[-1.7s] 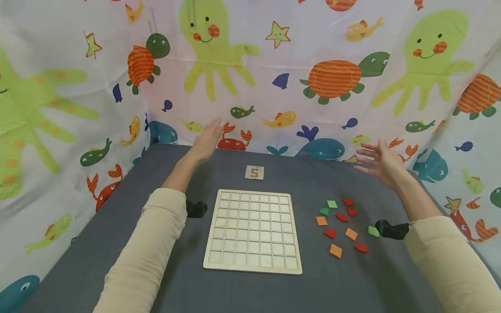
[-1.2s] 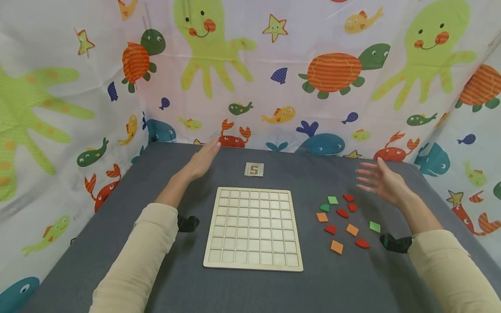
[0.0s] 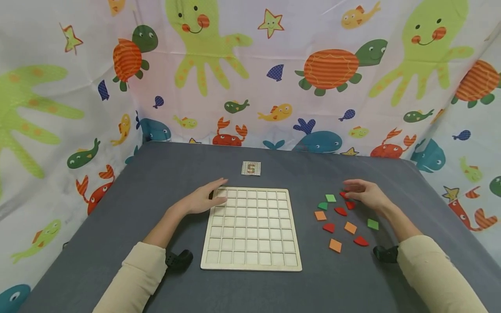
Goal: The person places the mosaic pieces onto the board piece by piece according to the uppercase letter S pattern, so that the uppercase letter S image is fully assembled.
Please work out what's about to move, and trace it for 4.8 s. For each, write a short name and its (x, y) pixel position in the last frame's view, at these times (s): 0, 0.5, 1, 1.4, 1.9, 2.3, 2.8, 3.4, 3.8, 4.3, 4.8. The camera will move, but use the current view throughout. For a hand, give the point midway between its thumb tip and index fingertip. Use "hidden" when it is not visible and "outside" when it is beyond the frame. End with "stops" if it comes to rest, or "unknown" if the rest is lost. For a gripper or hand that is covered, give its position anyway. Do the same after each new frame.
red quarter-circle tile: (344, 195) (345, 194) (348, 192) (340, 184) (318, 185) (299, 187) (284, 194) (271, 199) (269, 202) stops
right hand: (345, 188) (344, 191) (345, 190) (336, 184) (315, 184) (298, 187) (284, 194) (271, 198) stops

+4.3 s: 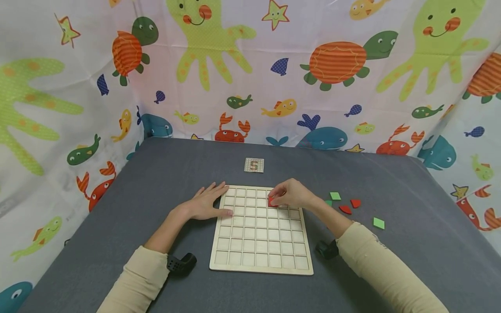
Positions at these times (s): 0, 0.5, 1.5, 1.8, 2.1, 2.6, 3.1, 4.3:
right hand: (272, 200) (272, 196) (301, 170) (312, 170) (325, 172) (343, 176) (348, 182) (355, 201)

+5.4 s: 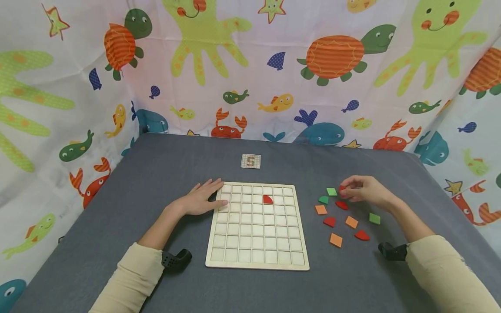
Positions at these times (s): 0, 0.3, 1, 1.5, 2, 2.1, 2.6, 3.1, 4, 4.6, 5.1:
red quarter-circle tile: (342, 189) (329, 185) (295, 187) (278, 187) (265, 189) (264, 188) (265, 189) (279, 187) (309, 197) stops
right hand: (342, 190) (327, 186) (294, 184) (277, 185) (265, 188) (264, 188) (265, 188) (278, 184) (311, 191) (317, 205) (317, 209)

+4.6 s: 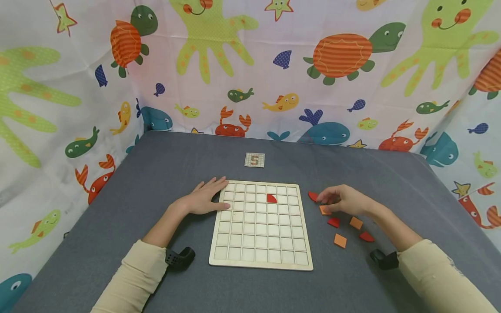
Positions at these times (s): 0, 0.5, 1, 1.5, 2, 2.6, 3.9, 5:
orange square tile: (325, 210) (326, 209) (322, 200) (302, 191) (289, 189) (272, 189) (261, 198) (261, 198)
right hand: (321, 205) (322, 210) (318, 198) (300, 189) (287, 185) (270, 186) (261, 193) (282, 169)

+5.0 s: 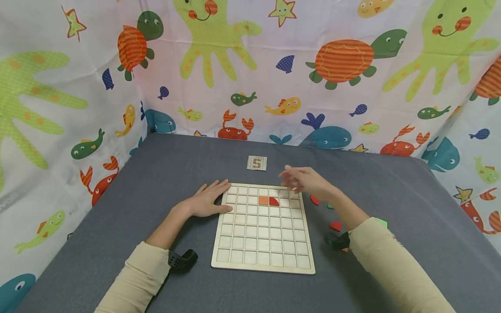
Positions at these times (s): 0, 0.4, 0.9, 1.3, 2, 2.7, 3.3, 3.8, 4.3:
red quarter-circle tile: (315, 200) (315, 200) (315, 200) (315, 199) (314, 198) (304, 189) (279, 189) (265, 190) (255, 194)
right hand: (284, 172) (300, 174) (311, 182) (313, 196) (311, 197) (302, 189) (280, 187) (266, 190) (256, 194)

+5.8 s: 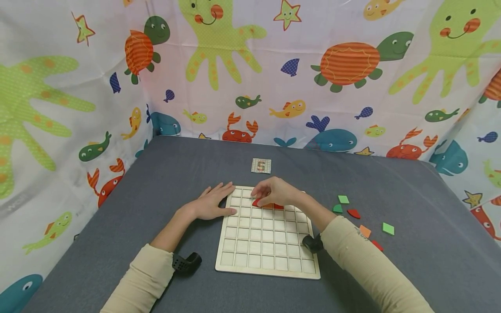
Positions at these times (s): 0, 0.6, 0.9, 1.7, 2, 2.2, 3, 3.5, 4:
right hand: (257, 200) (255, 201) (254, 197) (265, 177) (284, 169) (294, 167) (334, 172) (339, 177) (340, 190)

